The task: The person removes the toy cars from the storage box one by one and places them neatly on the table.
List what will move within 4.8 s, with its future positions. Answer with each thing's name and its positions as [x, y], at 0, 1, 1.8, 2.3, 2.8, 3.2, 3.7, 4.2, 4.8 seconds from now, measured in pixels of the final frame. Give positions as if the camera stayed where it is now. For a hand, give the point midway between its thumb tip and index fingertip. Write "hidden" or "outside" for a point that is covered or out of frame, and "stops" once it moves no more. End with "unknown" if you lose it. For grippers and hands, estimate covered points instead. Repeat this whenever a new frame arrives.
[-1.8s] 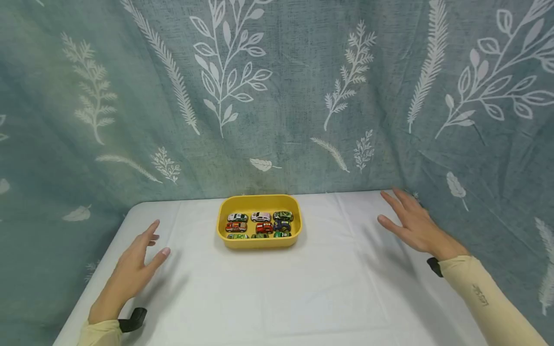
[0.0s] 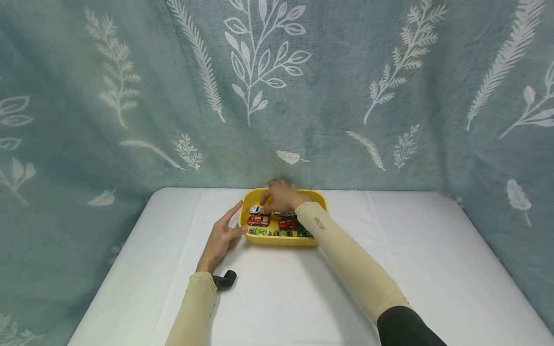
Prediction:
white and green toy car: [258, 210] [259, 209] [263, 204] [294, 181] [333, 179] [347, 193] [346, 205] stops
right hand: [268, 206] [269, 208] [276, 204] [305, 181] [344, 180] [358, 192] [355, 203] [354, 204] [345, 194]

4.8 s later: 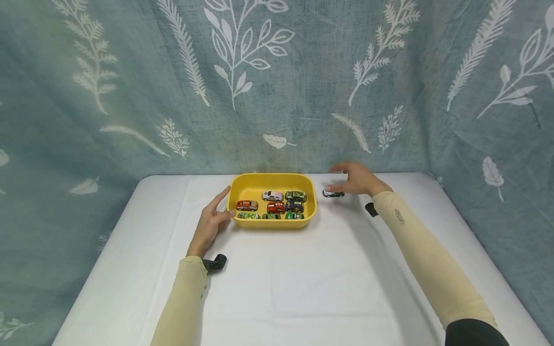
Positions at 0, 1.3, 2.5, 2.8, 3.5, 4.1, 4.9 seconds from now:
orange-red toy car: [247, 205] [247, 205] [246, 207] [247, 206] [247, 205] [248, 187] [301, 177]
right hand: [332, 179] [261, 200] [260, 206] [261, 206] [259, 202] [261, 188] [311, 179]

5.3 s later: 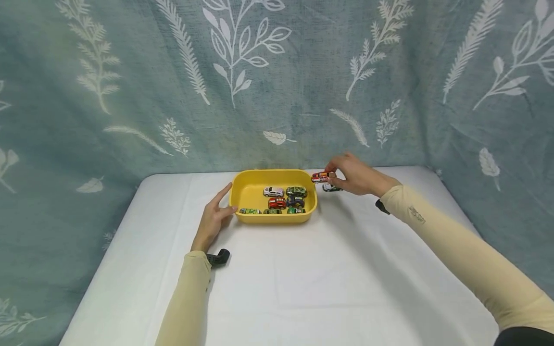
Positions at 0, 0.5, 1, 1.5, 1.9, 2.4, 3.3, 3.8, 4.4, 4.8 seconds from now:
orange-red toy car: [323, 177] [335, 192] [338, 197] stops
right hand: [332, 179] [344, 191] [345, 194] [343, 197] [343, 199] [343, 198] [303, 175] [274, 190] [268, 198] [263, 208]

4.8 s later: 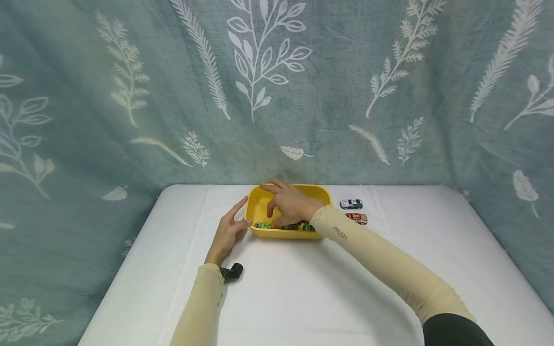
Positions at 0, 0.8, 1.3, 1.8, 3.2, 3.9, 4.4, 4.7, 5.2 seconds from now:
lime green and blue toy car: [264, 226] [264, 226] [265, 224] [284, 204] [361, 227] [357, 232] stops
right hand: [278, 221] [277, 226] [276, 222] [295, 201] [370, 226] [367, 229] [361, 219] [336, 202] [300, 198]

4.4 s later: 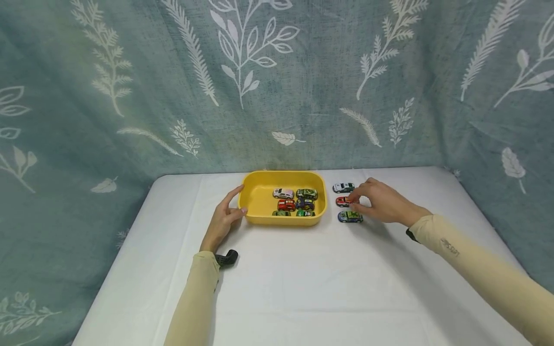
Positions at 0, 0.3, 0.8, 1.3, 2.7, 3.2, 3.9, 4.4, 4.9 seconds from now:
white and pink toy car: [283, 193] [283, 193] [283, 193] [283, 194] [282, 187] [304, 170] [359, 168] [376, 182] [375, 186]
right hand: [353, 203] [328, 188] [293, 185] [293, 188] [291, 185] [314, 170] [367, 169] [383, 182] [381, 184]

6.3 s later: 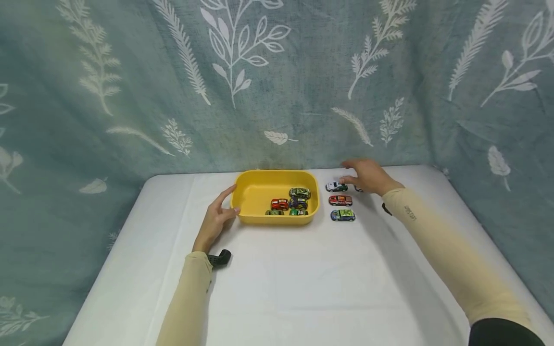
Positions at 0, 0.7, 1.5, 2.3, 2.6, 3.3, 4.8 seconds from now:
red toy car: [280, 204] [280, 204] [280, 204] [278, 203] [278, 203] [281, 188] [372, 195]
right hand: [344, 173] [295, 183] [286, 199] [287, 204] [288, 203] [290, 187] [376, 196]

